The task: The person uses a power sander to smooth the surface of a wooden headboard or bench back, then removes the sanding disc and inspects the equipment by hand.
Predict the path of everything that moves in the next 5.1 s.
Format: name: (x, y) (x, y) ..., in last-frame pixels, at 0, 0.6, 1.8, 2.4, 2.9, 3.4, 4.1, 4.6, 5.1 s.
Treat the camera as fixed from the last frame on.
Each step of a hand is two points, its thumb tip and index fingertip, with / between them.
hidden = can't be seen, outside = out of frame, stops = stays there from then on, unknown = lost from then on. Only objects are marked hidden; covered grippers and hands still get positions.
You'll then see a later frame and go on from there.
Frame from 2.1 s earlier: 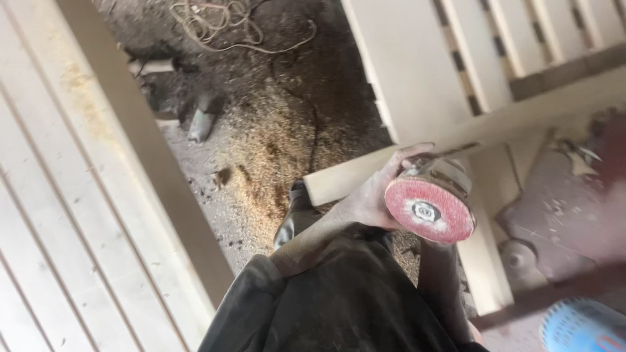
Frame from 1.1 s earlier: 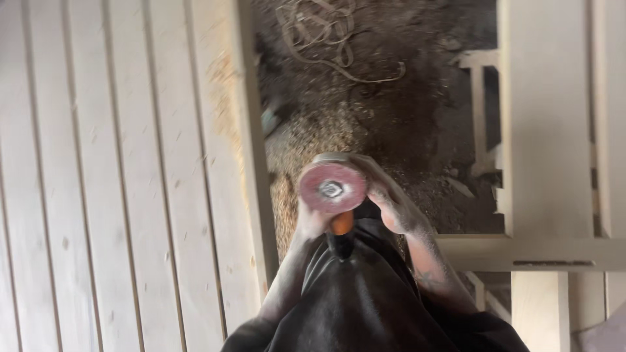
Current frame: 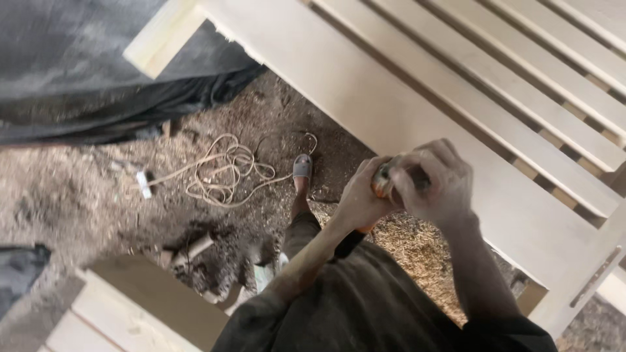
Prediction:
orange angle grinder with sanding disc: (377, 200) (407, 89) (407, 74) (404, 80) (399, 85) (408, 88) (423, 95) (511, 309) outside
left hand: (413, 206)/(389, 155) (441, 82)/(431, 56) (434, 74)/(420, 48) (434, 79)/(423, 60) (420, 87)/(405, 64) (421, 85)/(408, 56) (416, 122)/(412, 112) (495, 319)/(504, 311) (516, 347)/(519, 324)
right hand: (403, 164)/(410, 161) (463, 11)/(456, 42) (440, 34)/(449, 25) (453, 41)/(447, 53) (458, 37)/(439, 61) (468, 50)/(455, 64) (415, 202)/(400, 194) (535, 327)/(525, 282) outside

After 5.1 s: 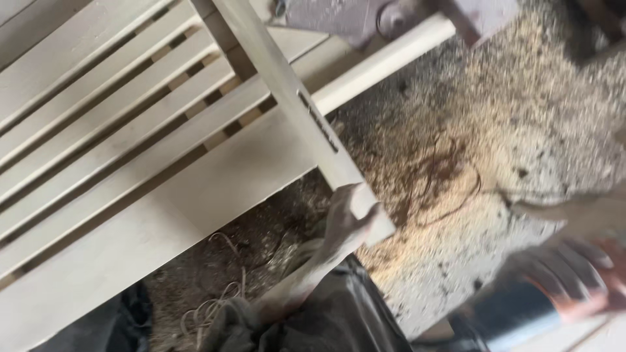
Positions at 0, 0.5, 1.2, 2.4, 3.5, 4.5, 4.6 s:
orange angle grinder with sanding disc: (577, 288) (580, 96) outside hidden (329, 42) (334, 67) (340, 85)
left hand: (383, 208)/(369, 187) (456, 141)/(437, 126) (410, 110)/(407, 112) (373, 55)/(352, 77) (391, 38)/(364, 45) (360, 35)/(352, 40) (364, 49)/(355, 54)
right hand: (616, 292)/(596, 266) outside outside unknown

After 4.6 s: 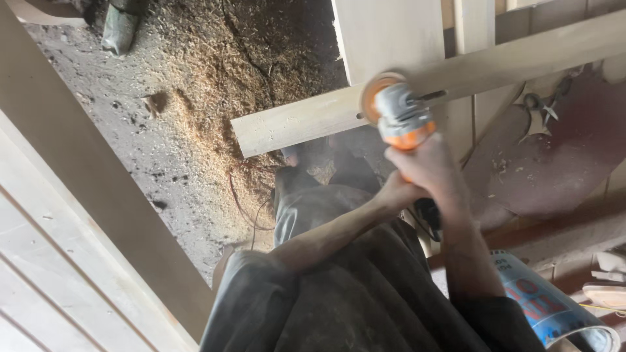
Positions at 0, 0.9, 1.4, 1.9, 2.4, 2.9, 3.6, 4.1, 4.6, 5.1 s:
orange angle grinder with sanding disc: (410, 140) (440, 143) (376, 157) (319, 156) (416, 166) (493, 199) outside outside outside outside
left hand: (432, 192)/(433, 179) (442, 190)/(441, 187) (403, 205)/(405, 186) (358, 183)/(365, 168) (452, 212)/(455, 202) (531, 252)/(531, 244) outside outside outside outside
right hand: (390, 153)/(404, 146) (416, 139)/(429, 133) (356, 168)/(375, 159) (312, 178)/(326, 166) (404, 179)/(423, 164) (479, 212)/(498, 206) (623, 212)/outside outside outside outside

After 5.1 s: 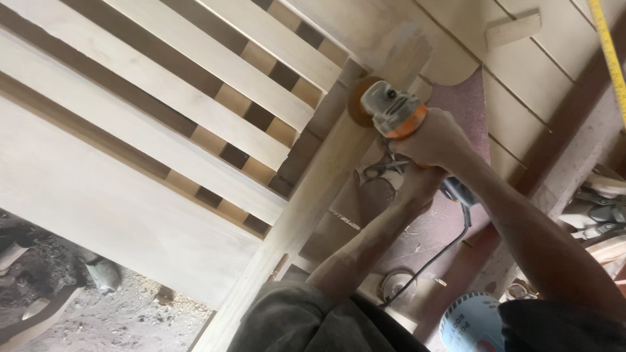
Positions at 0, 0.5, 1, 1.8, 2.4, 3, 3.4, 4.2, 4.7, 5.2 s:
orange angle grinder with sanding disc: (411, 125) (386, 144) (385, 160) (422, 137) (448, 97) (451, 86) (428, 120) (437, 106) (407, 150) (430, 70)
left hand: (460, 165)/(456, 158) (431, 178)/(428, 173) (426, 177)/(425, 169) (473, 163)/(471, 157) (489, 142)/(486, 141) (485, 132)/(483, 129) (479, 156)/(476, 148) (482, 148)/(479, 143) (467, 178)/(464, 171) (476, 111)/(471, 107)
right hand: (393, 146)/(408, 132) (372, 164)/(379, 150) (368, 169)/(376, 154) (406, 155)/(415, 135) (424, 115)/(440, 106) (423, 100)/(435, 89) (413, 134)/(424, 124) (419, 124)/(425, 114) (395, 168)/(403, 150) (409, 87)/(428, 77)

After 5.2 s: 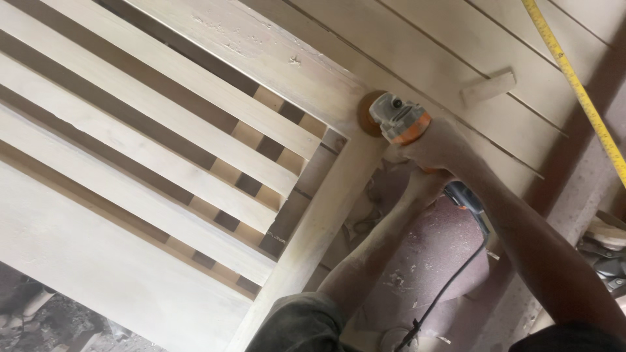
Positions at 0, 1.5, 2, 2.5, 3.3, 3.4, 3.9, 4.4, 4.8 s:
orange angle grinder with sanding disc: (418, 135) (349, 100) (415, 132) (376, 92) (428, 133) (414, 132) (370, 95) (401, 113) (370, 96)
left hand: (463, 171)/(460, 166) (396, 127)/(396, 128) (461, 166)/(455, 159) (418, 123)/(416, 119) (465, 175)/(460, 170) (452, 164)/(448, 156) (409, 129)/(410, 123) (434, 154)/(430, 135) (401, 135)/(404, 132)
right hand: (399, 151)/(416, 141) (338, 117)/(353, 106) (392, 145)/(408, 133) (359, 107)/(375, 95) (406, 141)/(418, 120) (391, 136)/(404, 114) (355, 108)/(370, 97) (380, 123)/(396, 113) (354, 111)/(373, 104)

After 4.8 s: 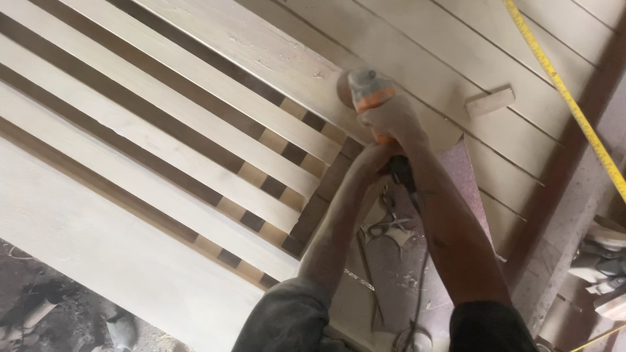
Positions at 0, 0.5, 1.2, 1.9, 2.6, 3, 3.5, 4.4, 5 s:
orange angle grinder with sanding disc: (378, 110) (414, 139) (446, 174) (349, 140) (404, 149) (396, 142) (414, 177) (427, 169) (371, 97)
left hand: (406, 147)/(407, 144) (436, 182)/(436, 170) (467, 218)/(466, 202) (372, 173)/(382, 174) (424, 196)/(420, 188) (420, 191)/(419, 180) (430, 229)/(423, 210) (446, 217)/(422, 188) (402, 143)/(397, 134)
right hand: (363, 123)/(379, 117) (395, 146)/(410, 139) (425, 176)/(443, 170) (347, 151)/(353, 141) (387, 160)/(397, 155) (382, 150)/(396, 142) (398, 182)/(406, 175) (414, 175)/(411, 153) (357, 108)/(367, 99)

